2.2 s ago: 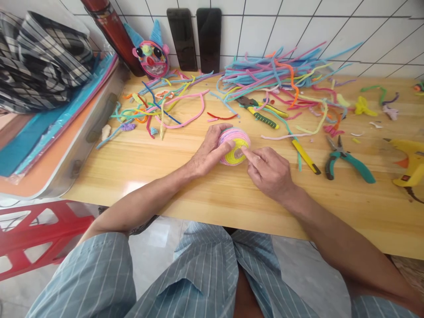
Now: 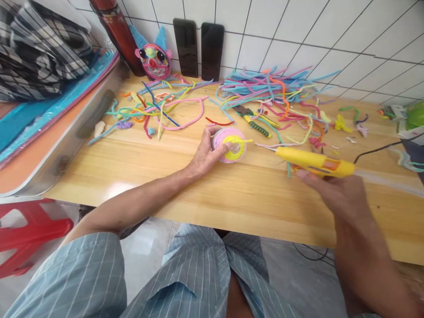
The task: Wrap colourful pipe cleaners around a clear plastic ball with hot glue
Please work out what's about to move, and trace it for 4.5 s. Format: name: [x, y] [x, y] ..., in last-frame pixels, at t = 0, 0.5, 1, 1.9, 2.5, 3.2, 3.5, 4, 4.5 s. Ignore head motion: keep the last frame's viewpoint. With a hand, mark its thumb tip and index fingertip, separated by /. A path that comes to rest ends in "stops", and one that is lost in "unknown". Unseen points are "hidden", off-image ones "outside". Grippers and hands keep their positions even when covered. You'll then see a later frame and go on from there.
yellow hot glue gun: [313, 163] [272, 164] stops
right hand: [293, 168]/[296, 165] [263, 169]/[262, 162] [261, 168]/[260, 161] [261, 168]/[262, 165] stops

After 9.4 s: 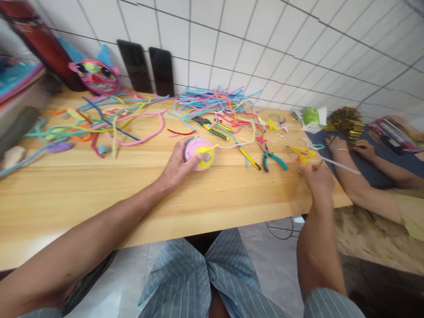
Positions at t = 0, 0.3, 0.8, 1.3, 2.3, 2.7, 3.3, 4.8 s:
yellow hot glue gun: [305, 156] [289, 155] stops
right hand: [295, 158]/[300, 165] [233, 159]/[227, 147] [215, 158]/[205, 155] [216, 158]/[205, 156] stops

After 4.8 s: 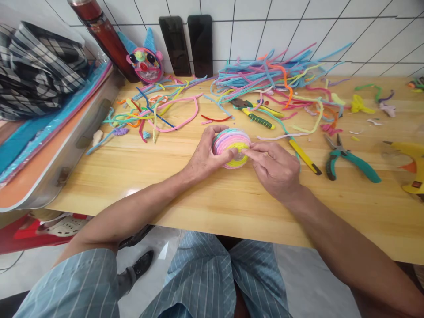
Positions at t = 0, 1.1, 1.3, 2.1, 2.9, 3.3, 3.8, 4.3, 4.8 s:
left hand: [237, 150]/[226, 130] [236, 151]/[226, 131] [234, 150]/[224, 131] [237, 152]/[223, 133] [232, 145]/[218, 130] [231, 141]/[217, 132] [233, 146]/[223, 128] [233, 144]/[219, 128] [230, 143]/[217, 129]
right hand: [254, 154]/[239, 152] [247, 157]/[235, 151] [247, 158]/[236, 151] [246, 159]/[237, 151] [241, 163]/[233, 150] [241, 163]/[232, 146] [242, 163]/[233, 144] [241, 165]/[233, 144] [235, 168]/[230, 143]

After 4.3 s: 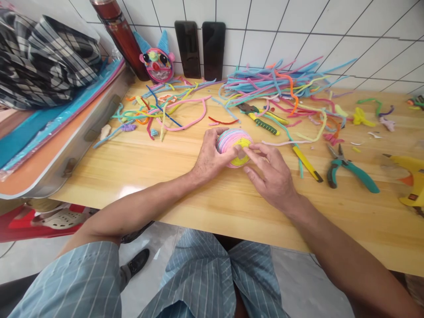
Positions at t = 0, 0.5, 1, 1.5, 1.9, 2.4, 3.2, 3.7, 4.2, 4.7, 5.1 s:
left hand: [240, 147]/[227, 131] [237, 146]/[225, 131] [232, 140]/[225, 132] [237, 149]/[226, 130] [238, 152]/[228, 132] [239, 153]/[229, 132] [241, 154]/[230, 132] stops
right hand: [246, 168]/[241, 147] [241, 170]/[239, 146] [239, 171]/[240, 145] [238, 173]/[242, 145] [239, 174]/[242, 144] [240, 172]/[240, 149] [242, 170]/[241, 153] [242, 173]/[243, 150] [244, 175]/[245, 153] [244, 170]/[244, 152] [249, 157]/[248, 154]

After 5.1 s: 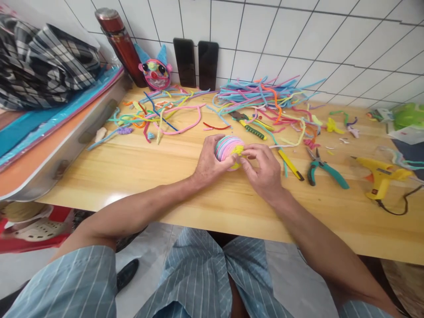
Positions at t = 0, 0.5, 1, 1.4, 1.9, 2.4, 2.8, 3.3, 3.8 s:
left hand: [235, 156]/[224, 137] [239, 158]/[227, 138] [239, 160]/[227, 140] [237, 159]/[226, 139] [235, 157]/[223, 138] [235, 154]/[223, 136] [235, 156]/[222, 136] [232, 152]/[221, 138] [228, 147]/[221, 135]
right hand: [240, 158]/[239, 155] [243, 158]/[241, 158] [242, 157]/[242, 160] [243, 157]/[242, 158] [243, 161]/[240, 155] [239, 163]/[236, 152] [239, 164]/[236, 150] [236, 167]/[229, 150] [237, 167]/[242, 141]

